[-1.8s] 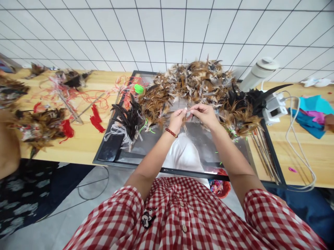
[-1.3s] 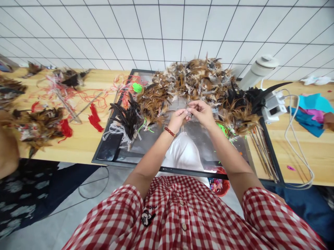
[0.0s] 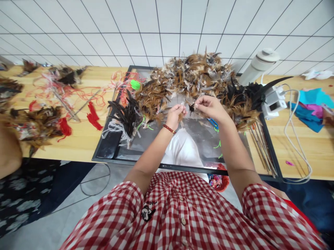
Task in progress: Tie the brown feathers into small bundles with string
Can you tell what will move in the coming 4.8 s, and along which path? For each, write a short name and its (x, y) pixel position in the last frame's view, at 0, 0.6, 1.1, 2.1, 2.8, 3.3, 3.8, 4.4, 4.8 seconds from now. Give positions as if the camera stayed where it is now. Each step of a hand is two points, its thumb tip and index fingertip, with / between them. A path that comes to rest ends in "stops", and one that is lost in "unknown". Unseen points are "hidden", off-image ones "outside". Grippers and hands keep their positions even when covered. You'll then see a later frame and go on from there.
left hand: (185, 104)/(184, 109) (189, 105)/(186, 112) (190, 104)/(188, 112) (191, 106)/(189, 113) (186, 102)/(185, 109) (190, 104)/(189, 111) (190, 103)/(188, 111) (192, 105)/(189, 111) (191, 107)/(188, 111)
right hand: (194, 107)/(195, 107) (185, 105)/(187, 106) (186, 105)/(188, 107) (191, 109)/(189, 110) (188, 105)/(185, 102) (188, 105)/(188, 103) (187, 108)/(182, 104) (188, 106)/(185, 106) (188, 104)/(186, 106)

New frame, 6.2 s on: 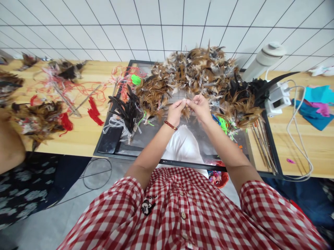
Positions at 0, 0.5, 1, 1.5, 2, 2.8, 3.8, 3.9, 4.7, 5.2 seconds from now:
small bunch of brown feathers: (184, 107) (180, 107) (188, 110) (183, 109) (189, 111) stops
left hand: (188, 98)/(187, 101) (181, 94)/(181, 99) (196, 102)/(191, 109) (187, 97)/(186, 104) (194, 105)/(192, 110) (192, 105)/(191, 110) (197, 103)/(193, 111) (195, 100)/(192, 109) stops
right hand: (184, 100)/(193, 100) (192, 116)/(192, 107) (189, 101)/(188, 104) (202, 126)/(200, 124) (197, 107)/(195, 110) (194, 104)/(192, 104) (191, 103)/(191, 105) (193, 101)/(189, 103) (192, 97)/(194, 101) (191, 100)/(191, 103)

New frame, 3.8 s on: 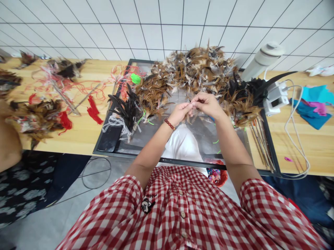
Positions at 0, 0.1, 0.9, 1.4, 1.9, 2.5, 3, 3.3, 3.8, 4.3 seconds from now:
small bunch of brown feathers: (189, 110) (188, 110) (188, 110) (188, 109) (178, 106) (182, 105) (184, 107) (186, 107) (187, 107) (190, 108)
left hand: (197, 103)/(192, 111) (194, 100)/(191, 108) (194, 101)/(191, 109) (192, 102)/(191, 108) (181, 95)/(181, 100) (185, 98)/(186, 104) (187, 98)/(187, 104) (190, 101)/(189, 110) (191, 101)/(189, 110) (194, 103)/(193, 109)
right hand: (191, 103)/(191, 105) (192, 101)/(189, 102) (191, 96)/(193, 101) (190, 100)/(190, 103) (189, 113)/(187, 113) (191, 102)/(192, 97) (191, 105)/(192, 106) (190, 103)/(188, 106) (191, 102)/(188, 104) (195, 94)/(197, 98)

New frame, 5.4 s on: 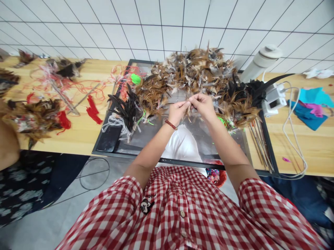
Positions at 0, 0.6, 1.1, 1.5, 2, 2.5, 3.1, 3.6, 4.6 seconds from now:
small bunch of brown feathers: (187, 108) (188, 108) (189, 112) (188, 108) (188, 110) (187, 109) (186, 109) (180, 107) (183, 106)
left hand: (193, 101)/(191, 105) (193, 99)/(191, 105) (195, 103)/(191, 109) (194, 101)/(190, 108) (195, 102)/(192, 108) (192, 98)/(190, 106) (193, 100)/(190, 109) (185, 97)/(185, 103) (187, 98)/(188, 102)
right hand: (186, 97)/(190, 102) (190, 105)/(187, 98) (192, 107)/(192, 105) (192, 100)/(191, 100) (189, 99)/(191, 103) (189, 97)/(189, 100) (190, 101)/(185, 98) (193, 107)/(192, 106) (183, 102)/(186, 107)

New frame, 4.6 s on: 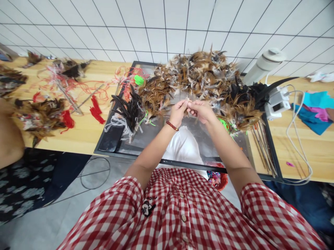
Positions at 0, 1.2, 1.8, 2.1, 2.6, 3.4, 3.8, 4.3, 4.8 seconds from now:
small bunch of brown feathers: (186, 108) (191, 113) (182, 112) (187, 112) (180, 108) (186, 109) stops
left hand: (190, 100)/(190, 104) (198, 104)/(195, 110) (185, 102)/(184, 106) (189, 104)/(188, 106) (179, 99)/(179, 102) (186, 99)/(186, 104) (188, 100)/(188, 104) (188, 102)/(188, 108) (189, 102)/(189, 107)
right hand: (185, 104)/(189, 109) (191, 103)/(193, 105) (197, 117)/(194, 119) (191, 109)/(187, 111) (200, 115)/(196, 114) (185, 103)/(189, 108) (183, 103)/(190, 111) (185, 103)/(190, 103) (187, 101)/(192, 103)

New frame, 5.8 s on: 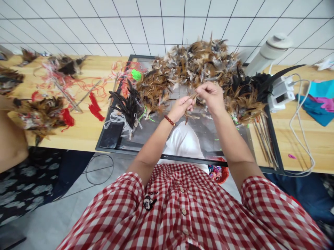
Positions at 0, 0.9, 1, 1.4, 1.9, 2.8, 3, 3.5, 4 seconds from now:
small bunch of brown feathers: (189, 106) (188, 104) (188, 104) (185, 103) (188, 105) (186, 100) (173, 96) (181, 104) (187, 107)
left hand: (196, 97)/(193, 104) (194, 98)/(195, 98) (193, 99)/(193, 103) (187, 99)/(189, 101) (189, 101)/(190, 106) (189, 93)/(188, 100) (177, 86)/(176, 92) (182, 96)/(182, 99) (191, 101)/(189, 104)
right hand: (197, 86)/(195, 91) (188, 94)/(189, 98) (188, 94)/(189, 98) (198, 115)/(195, 112) (196, 106)/(195, 107) (195, 95)/(191, 96) (186, 106)/(187, 107) (189, 104)/(190, 107) (191, 109)/(191, 109)

